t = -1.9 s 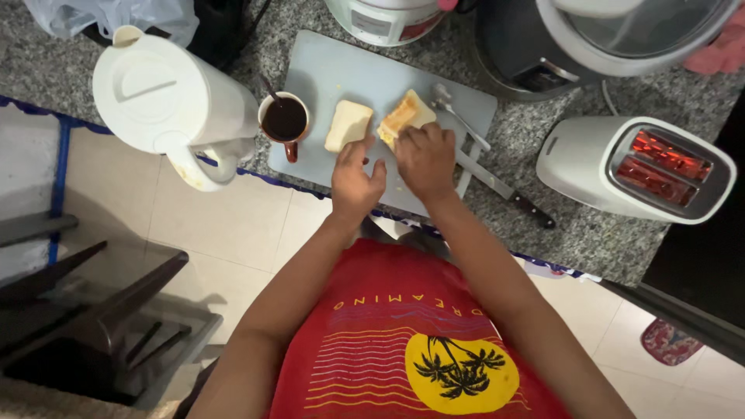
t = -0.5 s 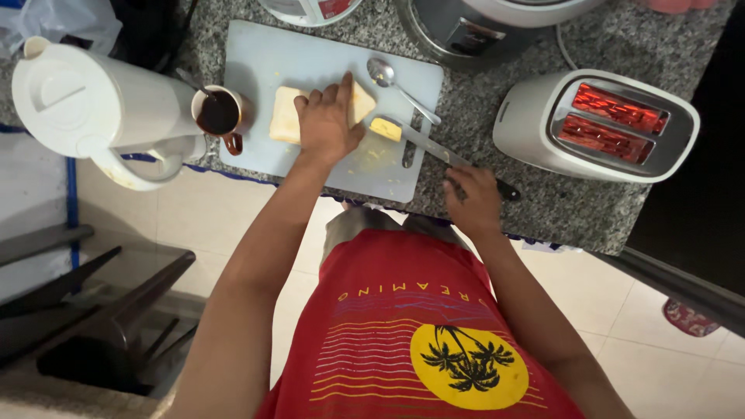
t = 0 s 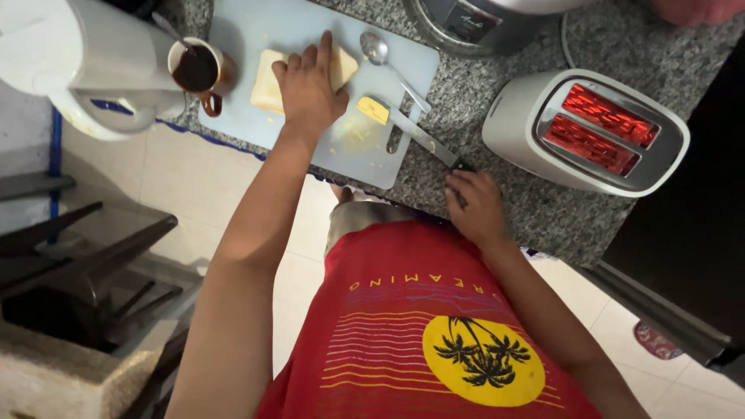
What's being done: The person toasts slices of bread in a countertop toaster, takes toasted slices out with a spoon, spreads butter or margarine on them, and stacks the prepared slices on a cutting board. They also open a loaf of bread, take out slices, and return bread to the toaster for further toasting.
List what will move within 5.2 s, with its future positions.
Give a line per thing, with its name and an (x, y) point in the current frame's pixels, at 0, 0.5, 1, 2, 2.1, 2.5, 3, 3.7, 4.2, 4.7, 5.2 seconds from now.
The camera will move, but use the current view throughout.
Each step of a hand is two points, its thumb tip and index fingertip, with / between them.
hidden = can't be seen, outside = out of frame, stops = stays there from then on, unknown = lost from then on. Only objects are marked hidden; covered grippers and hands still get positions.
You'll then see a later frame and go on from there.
browned toast slice: (338, 68) (330, 100) (330, 100) (330, 100) (330, 100) (330, 100) (343, 93) (353, 59) (335, 57) stops
left hand: (340, 95)/(323, 31) (327, 138)/(311, 112) (330, 134)/(312, 106) (324, 130)/(309, 94) (326, 129)/(308, 93) (334, 123)/(307, 81) (366, 100)/(337, 56) (369, 75)/(338, 25) (260, 116)/(301, 98) (219, 145)/(270, 110) (317, 152)/(291, 106)
right hand: (449, 192)/(449, 180) (449, 193)/(448, 181) (436, 190)/(435, 178) (455, 200)/(459, 186) (457, 199)/(460, 185) (454, 201)/(458, 188) (457, 205)/(462, 190) (461, 205)/(465, 192) (425, 196)/(426, 182) (348, 188)/(344, 176) (359, 187)/(359, 163)

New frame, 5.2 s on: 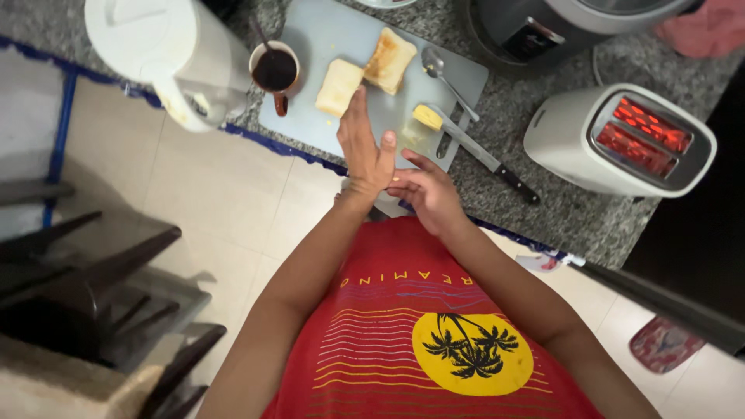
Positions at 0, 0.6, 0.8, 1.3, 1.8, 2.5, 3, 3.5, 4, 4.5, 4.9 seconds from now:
bagged loaf of bread: hidden hidden hidden hidden hidden outside outside outside (210, 76) (161, 119) (187, 123)
white plastic bag: outside outside outside outside outside outside outside outside outside (247, 5) outside
left hand: (388, 131)/(358, 90) (401, 147)/(397, 132) (401, 156)/(392, 139) (374, 172)/(350, 148) (287, 148)/(274, 144) outside outside outside (197, 97)/(202, 26) outside outside
right hand: (410, 173)/(404, 154) (454, 141)/(464, 119) (441, 145)/(440, 131) (431, 178)/(428, 165) (376, 150)/(374, 133) outside outside outside (239, 69)/(238, 63) (174, 98)/(181, 94) (209, 97)/(216, 106)

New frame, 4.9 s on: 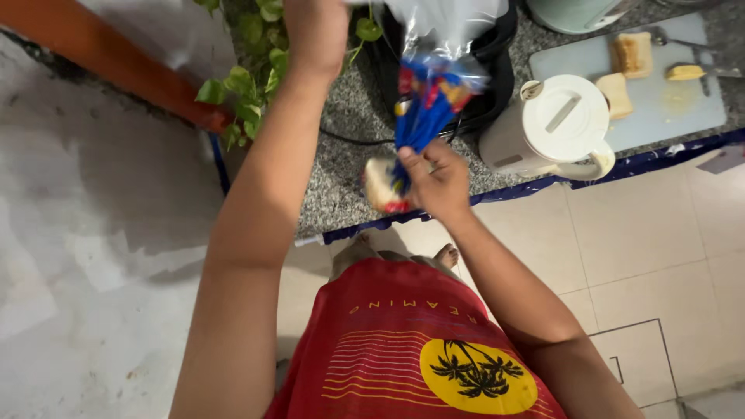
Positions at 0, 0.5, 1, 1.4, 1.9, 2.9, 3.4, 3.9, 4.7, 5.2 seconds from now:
bagged loaf of bread: (393, 184) (432, 149) (382, 154) (378, 148) (401, 154) (376, 141) (388, 152) (388, 156) (446, 128) (285, 174)
white plastic bag: (448, 21) (372, 1) stops
stack of untoasted bread slices: hidden hidden hidden hidden hidden hidden hidden hidden (502, 232) (580, 142)
left hand: outside (412, 41)/(408, 21) (426, 66)/(418, 70) (410, 69)/(420, 68) (424, 56)/(432, 60) (406, 154)/(403, 155) (404, 155)/(406, 147) (409, 156)/(420, 139) (503, 256)/(509, 192) (294, 231)/(152, 223)
right hand: (402, 154)/(407, 160) (452, 113)/(456, 115) (452, 73)/(439, 92) (503, 72)/(496, 94) (445, 119)/(464, 95) (389, 175)/(396, 170) (401, 208)/(430, 158) (399, 204)/(421, 165) (492, 269)/(510, 192) (595, 144)/(601, 139)

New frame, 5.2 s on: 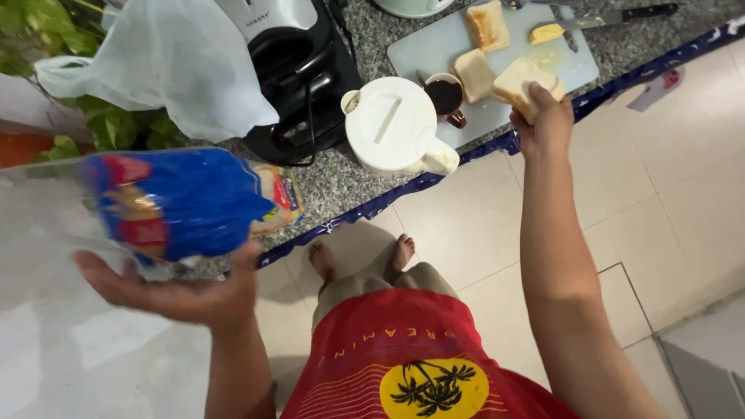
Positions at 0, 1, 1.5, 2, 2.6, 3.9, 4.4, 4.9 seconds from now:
bagged loaf of bread: (227, 201) (378, 263) (513, 278) (579, 158) (365, 33) hidden hidden hidden
stack of untoasted bread slices: (527, 87) (588, 74) stops
left hand: (248, 252)/(99, 281) (363, 246)/(380, 234) (491, 285)/(485, 269) (501, 171)/(515, 116) (320, 80)/(340, 45) outside outside outside
right hand: (539, 85)/(546, 78) (420, 232)/(384, 238) (578, 280)/(529, 232) (612, 195)/(691, 105) (405, 71)/outside (726, 120)/(718, 109) outside outside

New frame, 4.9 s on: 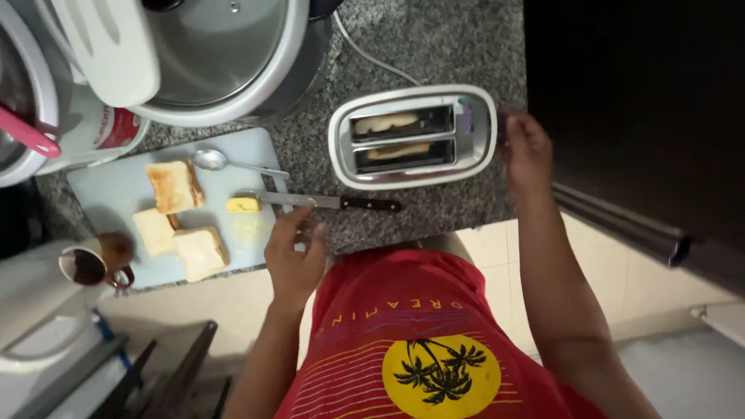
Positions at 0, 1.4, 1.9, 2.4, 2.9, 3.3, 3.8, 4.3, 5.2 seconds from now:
stack of untoasted bread slices: (201, 253) (201, 253) (201, 253) (201, 253) (201, 253) (201, 253) (183, 261) (196, 277) (273, 233)
left hand: (322, 226)/(311, 206) (296, 167)/(317, 125) (295, 165)/(322, 121) (299, 170)/(322, 126) (303, 223)/(295, 204) (233, 281)/(196, 281) (214, 263)/(166, 259) (202, 289)/(197, 264) (245, 258)/(224, 246)
right hand: (512, 118)/(503, 113) (474, 138)/(467, 124) (504, 121)/(495, 101) (478, 128)/(479, 111) (484, 166)/(475, 172) (331, 236)/(331, 238) (289, 256)/(291, 251) (218, 278)/(213, 261) (289, 234)/(290, 216)

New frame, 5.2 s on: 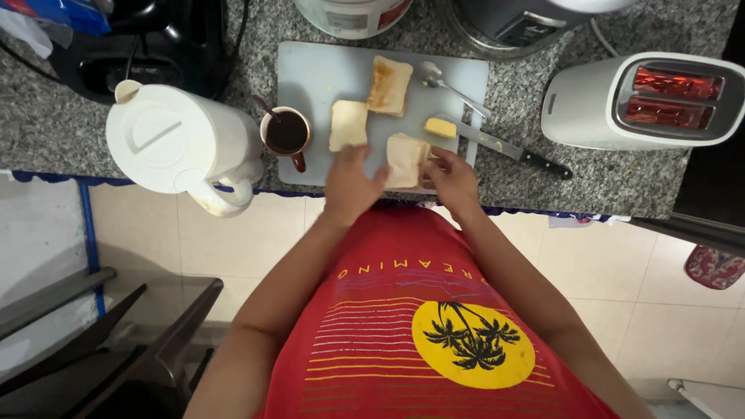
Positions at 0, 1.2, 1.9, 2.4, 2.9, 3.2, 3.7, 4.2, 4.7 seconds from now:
browned toast slice: (389, 86) (389, 86) (393, 35) (362, 76) (364, 55) (364, 56) (361, 81) (351, 76) (351, 76)
pale toast slice: (348, 126) (321, 76) (324, 61) (316, 57) (286, 43) (272, 48) (263, 42) (273, 87) (283, 137)
stack of untoasted bread slices: (406, 162) (376, 158) stops
metal spoon: (453, 91) (453, 91) (453, 91) (453, 91) (453, 91) (453, 91) (453, 91) (453, 91) (408, 73)
left hand: (385, 168)/(369, 149) (325, 99)/(318, 53) (332, 86)/(320, 36) (329, 75)/(298, 25) (298, 57)/(267, 19) (266, 37)/(270, 23) (247, 28)/(270, 16) (255, 84)/(268, 64) (269, 137)/(276, 117)
right hand: (427, 166)/(429, 153) (393, 113)/(404, 81) (385, 64)/(402, 24) (368, 103)/(362, 58) (359, 81)/(365, 34) (357, 82)/(363, 37) (365, 101)/(365, 54) (434, 124)/(438, 111) (411, 94)/(406, 80)

